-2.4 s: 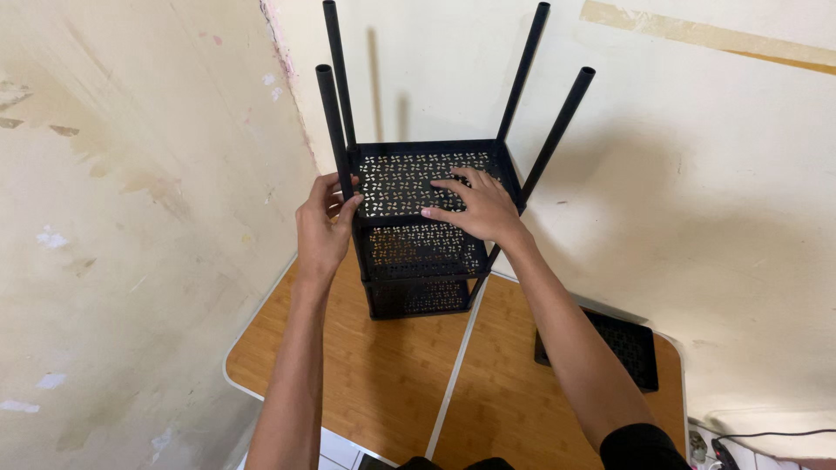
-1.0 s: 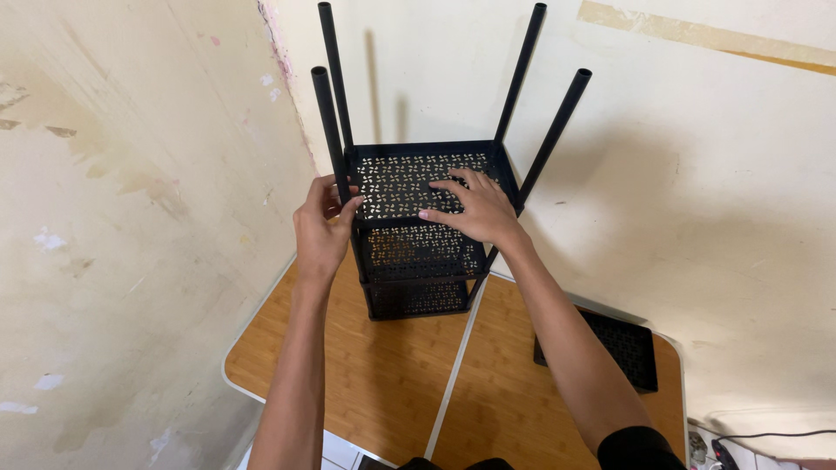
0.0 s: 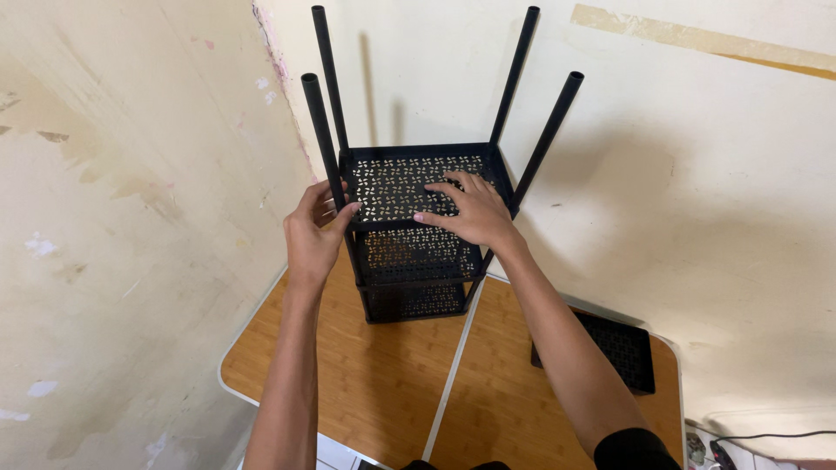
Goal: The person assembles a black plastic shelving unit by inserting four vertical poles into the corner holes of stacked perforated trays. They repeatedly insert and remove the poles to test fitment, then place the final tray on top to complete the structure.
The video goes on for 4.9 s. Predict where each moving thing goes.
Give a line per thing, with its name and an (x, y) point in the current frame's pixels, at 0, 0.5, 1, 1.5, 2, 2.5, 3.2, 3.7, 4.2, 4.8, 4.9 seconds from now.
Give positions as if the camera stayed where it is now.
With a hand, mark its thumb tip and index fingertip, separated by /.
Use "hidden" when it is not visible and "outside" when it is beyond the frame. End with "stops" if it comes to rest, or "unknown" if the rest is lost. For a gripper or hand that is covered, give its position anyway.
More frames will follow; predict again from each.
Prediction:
right hand: (414, 221)/(430, 190) (414, 222)/(429, 190) (414, 223)/(429, 190) (416, 223)/(426, 193) (426, 224)/(428, 210) stops

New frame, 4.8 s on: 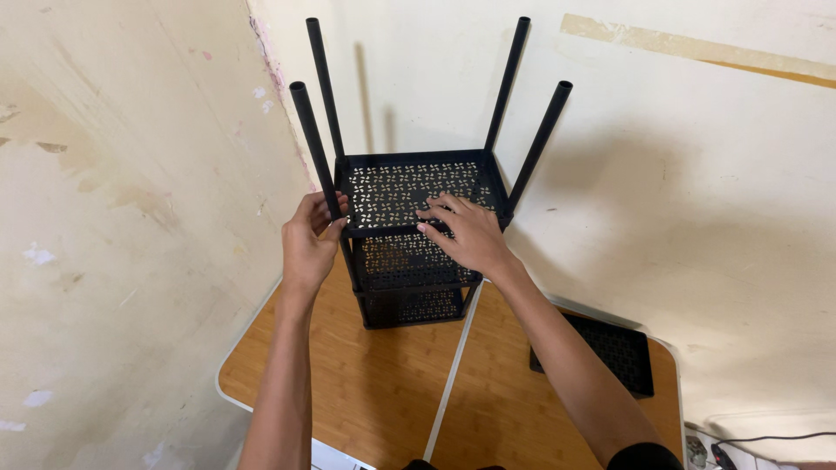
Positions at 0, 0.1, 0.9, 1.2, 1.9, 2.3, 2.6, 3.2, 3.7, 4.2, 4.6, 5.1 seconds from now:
black plastic pole: (317, 153) (319, 156) (466, 136) (561, 172) (648, 274) (614, 320) (596, 342) (595, 340) (605, 331) (622, 339) stops
left hand: (346, 218)/(339, 195) (346, 218)/(336, 197) (423, 193)/(417, 167) (496, 206)/(499, 184) (611, 277)/(614, 261) (608, 307)/(607, 295) (599, 328)/(596, 319) (596, 325)/(594, 317) (608, 308)/(607, 299) (613, 270)/(607, 270) (538, 228)/(533, 238) (354, 189)/(348, 159)
right hand: (420, 227)/(423, 217) (419, 227)/(422, 217) (506, 160)/(500, 127) (627, 161)/(611, 131) (765, 282)/(797, 271) (719, 336)/(725, 319) (689, 347)/(702, 330) (663, 359)/(683, 335) (667, 347)/(676, 323) (634, 281)/(639, 251) (574, 215)/(581, 198) (436, 198)/(431, 176)

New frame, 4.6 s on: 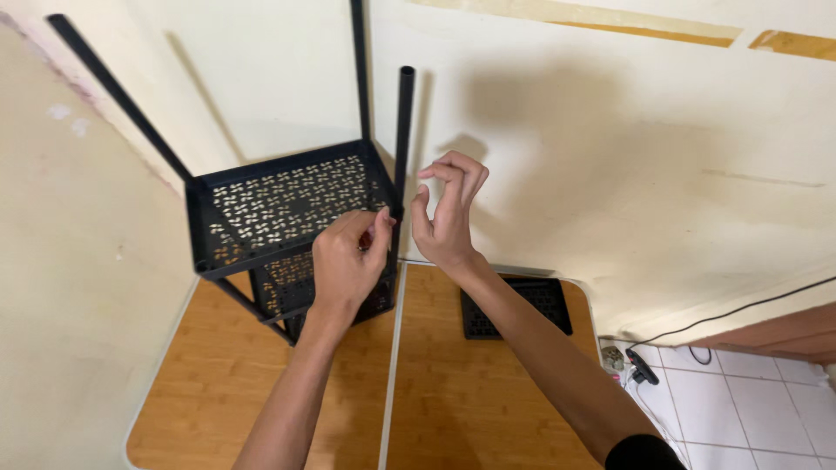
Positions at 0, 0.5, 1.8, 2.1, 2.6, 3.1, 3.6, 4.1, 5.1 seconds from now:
black plastic pole: (124, 99) (124, 99) (124, 99) (124, 99) (108, 108) (110, 106) (110, 113) (114, 115) (118, 117)
left hand: (386, 212)/(386, 222) (181, 201)/(162, 167) (178, 234)/(153, 195) (179, 200)/(147, 182) (161, 175)/(154, 152) (159, 176)/(151, 155) (165, 181)/(161, 156) (164, 186)/(154, 164) (168, 188)/(149, 171)
right hand: (425, 189)/(424, 172) (292, 193)/(282, 168) (279, 217)/(267, 161) (280, 220)/(272, 161) (267, 224)/(267, 164) (261, 231)/(262, 166) (262, 236)/(246, 172) (262, 236)/(238, 174) (261, 234)/(251, 168)

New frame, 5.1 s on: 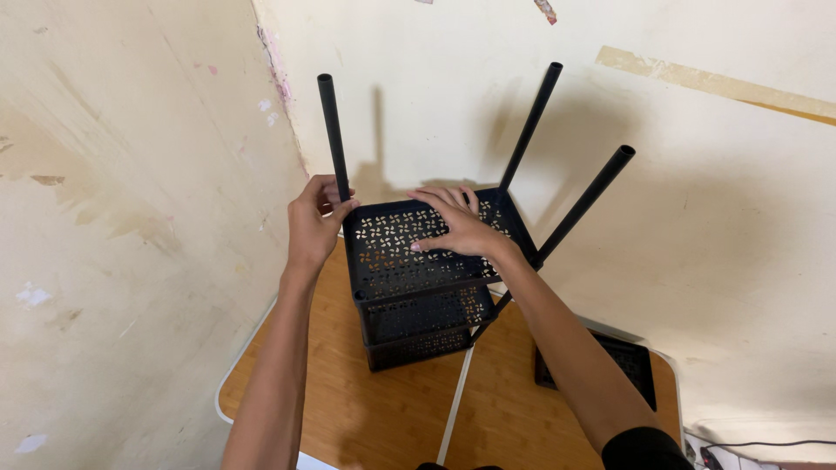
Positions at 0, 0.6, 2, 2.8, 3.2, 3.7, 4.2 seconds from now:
right hand: (412, 254)/(410, 194) (412, 253)/(409, 192) (409, 253)/(407, 194) (421, 243)/(421, 191) (435, 233)/(438, 188) stops

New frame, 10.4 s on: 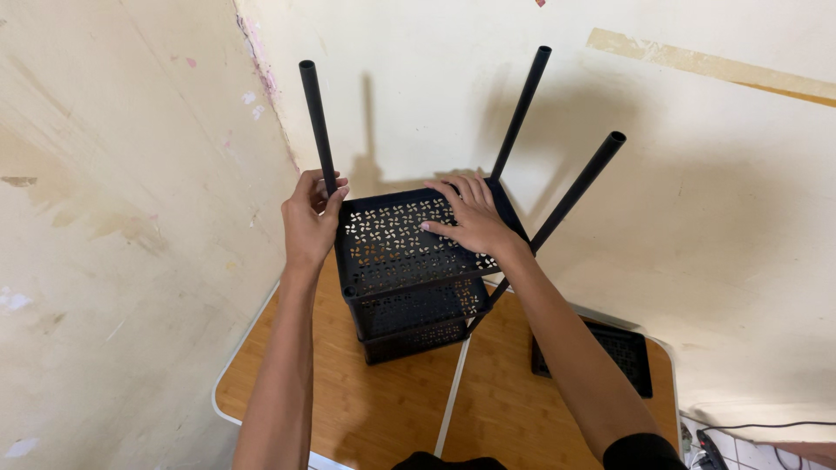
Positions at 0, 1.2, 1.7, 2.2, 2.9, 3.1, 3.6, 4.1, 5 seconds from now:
left hand: (341, 190)/(336, 178) (341, 198)/(327, 178) (340, 191)/(329, 173) (340, 191)/(332, 167) (339, 204)/(336, 183) (340, 205)/(331, 190) stops
right hand: (422, 228)/(427, 183) (421, 227)/(426, 183) (422, 228)/(427, 183) (424, 227)/(428, 183) (438, 227)/(434, 189) (440, 226)/(436, 189) (439, 228)/(444, 187) stops

